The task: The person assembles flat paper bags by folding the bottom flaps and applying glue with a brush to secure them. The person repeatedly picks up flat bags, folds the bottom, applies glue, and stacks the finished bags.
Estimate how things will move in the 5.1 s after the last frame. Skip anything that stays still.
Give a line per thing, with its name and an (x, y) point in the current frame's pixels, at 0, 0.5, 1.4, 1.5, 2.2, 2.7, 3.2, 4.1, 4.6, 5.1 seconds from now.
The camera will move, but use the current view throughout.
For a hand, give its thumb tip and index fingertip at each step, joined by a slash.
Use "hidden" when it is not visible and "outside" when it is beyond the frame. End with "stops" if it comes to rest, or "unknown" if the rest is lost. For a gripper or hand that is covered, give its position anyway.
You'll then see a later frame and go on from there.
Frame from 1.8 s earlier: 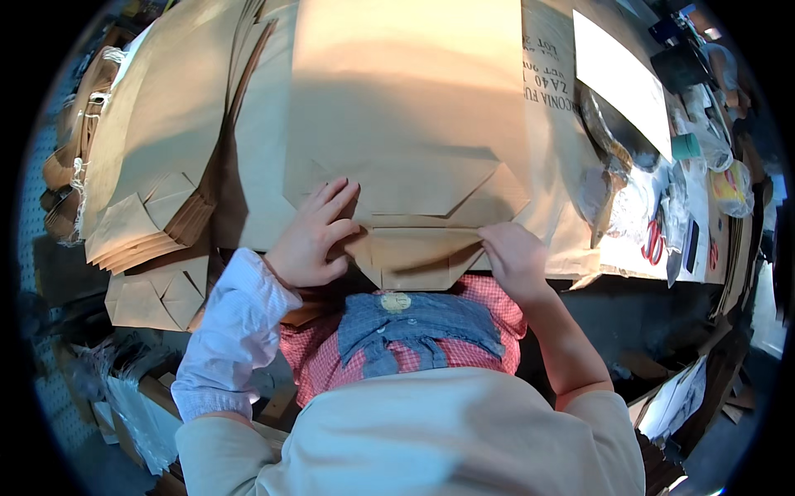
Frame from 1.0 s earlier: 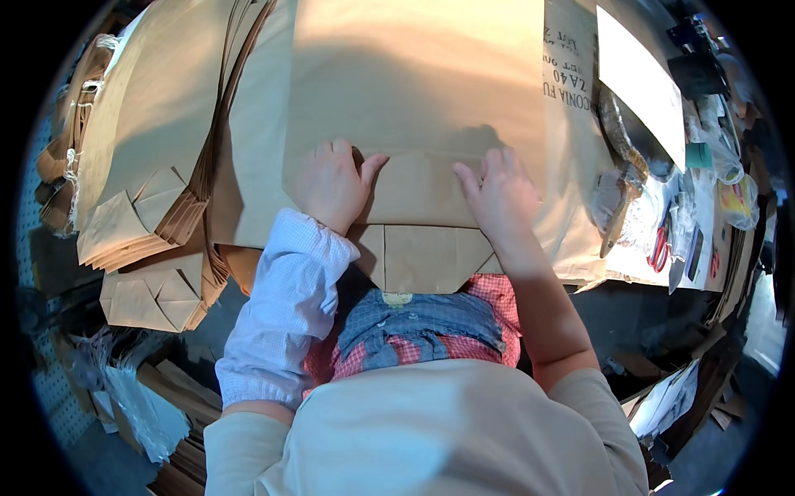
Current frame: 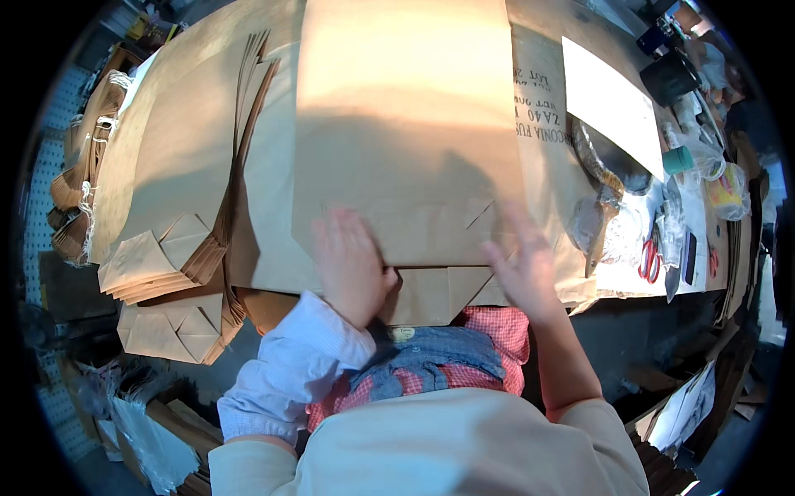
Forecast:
brown paper bag: (405, 134) (240, 103) (185, 157) stops
brown paper bag: (429, 294) (429, 294) (404, 136) (408, 139) (409, 141) (410, 142) (410, 134) (408, 139) (402, 144) (407, 140)
left hand: (384, 265)/(354, 214) (225, 190)/(219, 163) (369, 193)/(357, 169) (378, 190)/(363, 166) (398, 260)/(376, 201) (387, 193)/(369, 169) (384, 196)/(366, 174) (378, 214)/(374, 176) (382, 177)/(385, 165) (420, 188)/(418, 176)
right hand: (486, 243)/(508, 204) (472, 213)/(469, 195) (469, 201)/(481, 171) (459, 195)/(475, 160) (413, 269)/(423, 201) (476, 194)/(472, 180) (406, 218)/(392, 197) (392, 203)/(393, 192) (383, 232)/(393, 230) (458, 255)/(461, 242)

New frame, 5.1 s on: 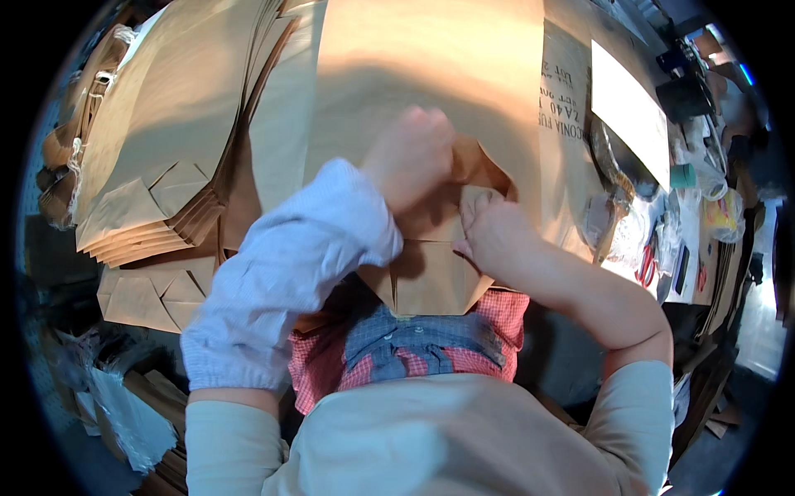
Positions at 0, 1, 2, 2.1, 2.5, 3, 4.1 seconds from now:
brown paper bag: (429, 112) (429, 112) (439, 103) (443, 97) (438, 97) (429, 94) (429, 121)
wooden-handled glue brush: (611, 223) (611, 223) (611, 223) (611, 223) (629, 217) (653, 173) (444, 176)
left hand: (433, 163)/(432, 151) (362, 230)/(383, 195) (383, 202)/(372, 196) (388, 223)/(378, 202) (367, 262)/(374, 219) (357, 265)/(368, 218) (391, 258)/(395, 150)
right hand: (466, 235)/(469, 222) (506, 242)/(504, 221) (498, 227)/(506, 220) (530, 228)/(531, 216) (614, 243)/(615, 224) (650, 165)/(651, 170) (422, 175)/(418, 179)

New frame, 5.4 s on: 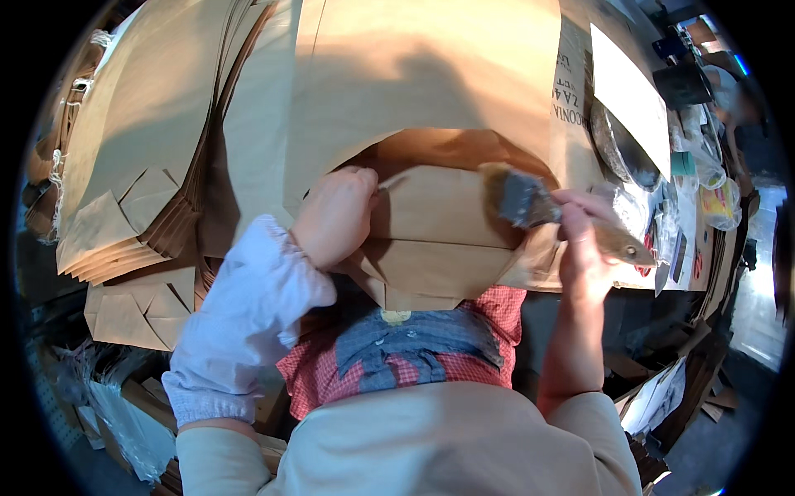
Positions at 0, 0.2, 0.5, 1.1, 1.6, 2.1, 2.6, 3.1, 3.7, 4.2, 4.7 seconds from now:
brown paper bag: (422, 114) (425, 120) (420, 118) (430, 112) (422, 124) (429, 109) (431, 122) (427, 120) (431, 126) (431, 104) (423, 90)
wooden-handled glue brush: (553, 213) (506, 222) (449, 208) (532, 149) (478, 141) (456, 166) (473, 295) (409, 282) (459, 313) (515, 140) (410, 123)
left hand: (369, 204)/(362, 202) (374, 193)/(364, 191) (385, 178)/(365, 170) (395, 188)/(393, 189) (371, 193)/(369, 147) (388, 186)/(390, 133) (387, 181)/(388, 130) (387, 159)/(396, 136) (381, 157)/(391, 135) (372, 183)/(391, 157) (375, 189)/(369, 164)
right hand: (548, 204)/(543, 197) (485, 207)/(482, 208) (451, 203)/(449, 204) (563, 164)/(543, 141) (523, 157)/(495, 141) (493, 162)/(468, 154) (472, 317)/(467, 300) (421, 293)/(407, 278) (455, 318)/(454, 311) (503, 131)/(503, 133) (403, 119)/(412, 121)

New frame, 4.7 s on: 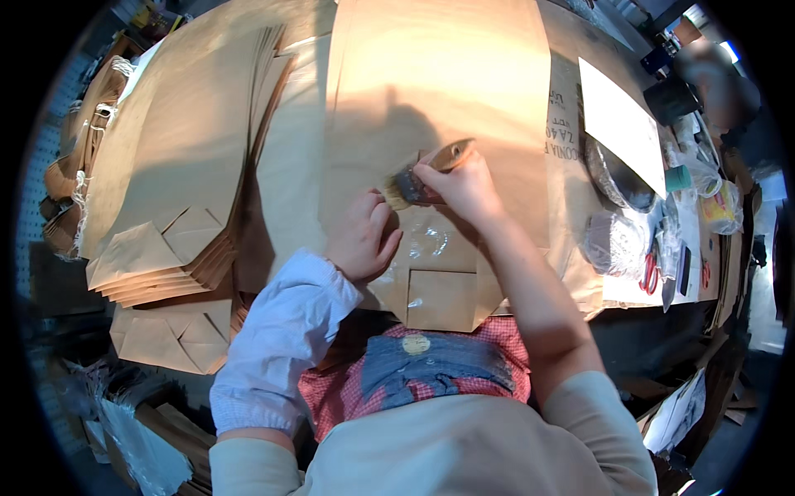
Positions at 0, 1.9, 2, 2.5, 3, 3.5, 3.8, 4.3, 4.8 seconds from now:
brown paper bag: (435, 143) (444, 180) (444, 184) (445, 169) (443, 170) (440, 171) (441, 160) (450, 147) (276, 94)
wooden-handled glue brush: (426, 175) (623, 249) stops
left hand: (397, 234)/(391, 211) (363, 274)/(393, 254) (360, 284)/(389, 269) (374, 297)/(376, 278) (385, 266)/(375, 262) (396, 226)/(376, 224) (403, 219)/(373, 213) (420, 269)/(408, 212) (344, 189)/(340, 187)
right hand: (419, 171)/(427, 172) (520, 300)/(510, 273) (498, 308)/(492, 287) (500, 273)/(504, 271) (504, 277)/(511, 276) (486, 239)/(502, 244) (488, 233)/(506, 240) (452, 271)/(478, 220) (485, 226)/(481, 203)

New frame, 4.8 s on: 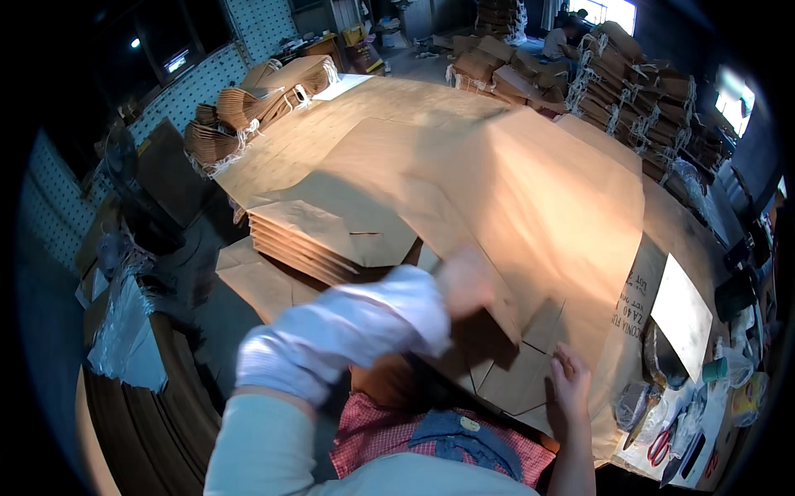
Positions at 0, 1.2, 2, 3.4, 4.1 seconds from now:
brown paper bag: (478, 211) (397, 205) stops
brown paper bag: (571, 267) (549, 297) (548, 301) (557, 299) (547, 306)
left hand: (482, 294)/(479, 292) (490, 310)/(486, 295) (475, 334)/(477, 322) (508, 315)/(512, 311) (513, 368)/(521, 363)
right hand: (553, 364)/(558, 347) (559, 363)/(575, 349) (565, 381)/(562, 368) (491, 349)/(497, 354) (539, 390)/(542, 384)

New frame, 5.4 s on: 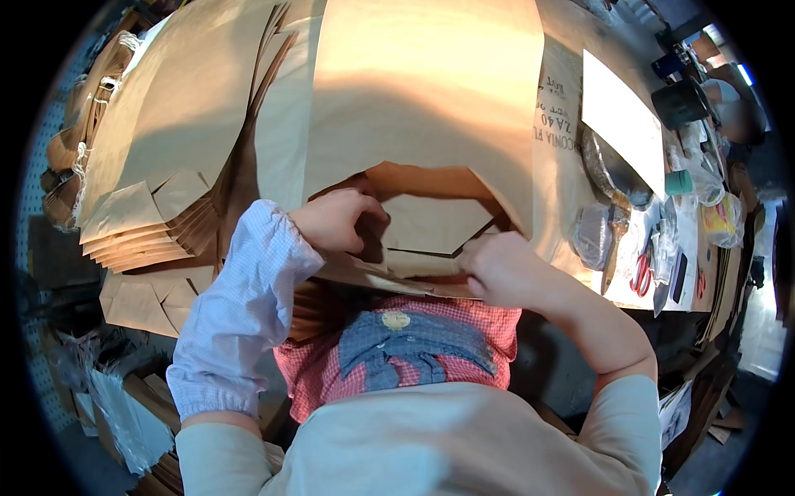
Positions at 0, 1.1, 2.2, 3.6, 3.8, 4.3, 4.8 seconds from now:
brown paper bag: (422, 130) (436, 111) (419, 133) (414, 147) (408, 140) (417, 145) (415, 153)
wooden-handled glue brush: (616, 242) (637, 185) (417, 216) (475, 245) (403, 231) (497, 231) (458, 168)
left hand: (356, 243)/(379, 223) (361, 285)/(367, 232) (384, 282)/(379, 179) (369, 227)/(363, 225) (369, 213)/(358, 207) (379, 218)/(377, 218) (383, 227)/(383, 195)
right hand: (472, 280)/(479, 272) (635, 181)/(635, 179) (394, 211)/(392, 215) (464, 237)/(462, 237) (401, 228)/(400, 230) (515, 230)/(506, 226) (495, 182)/(472, 169)

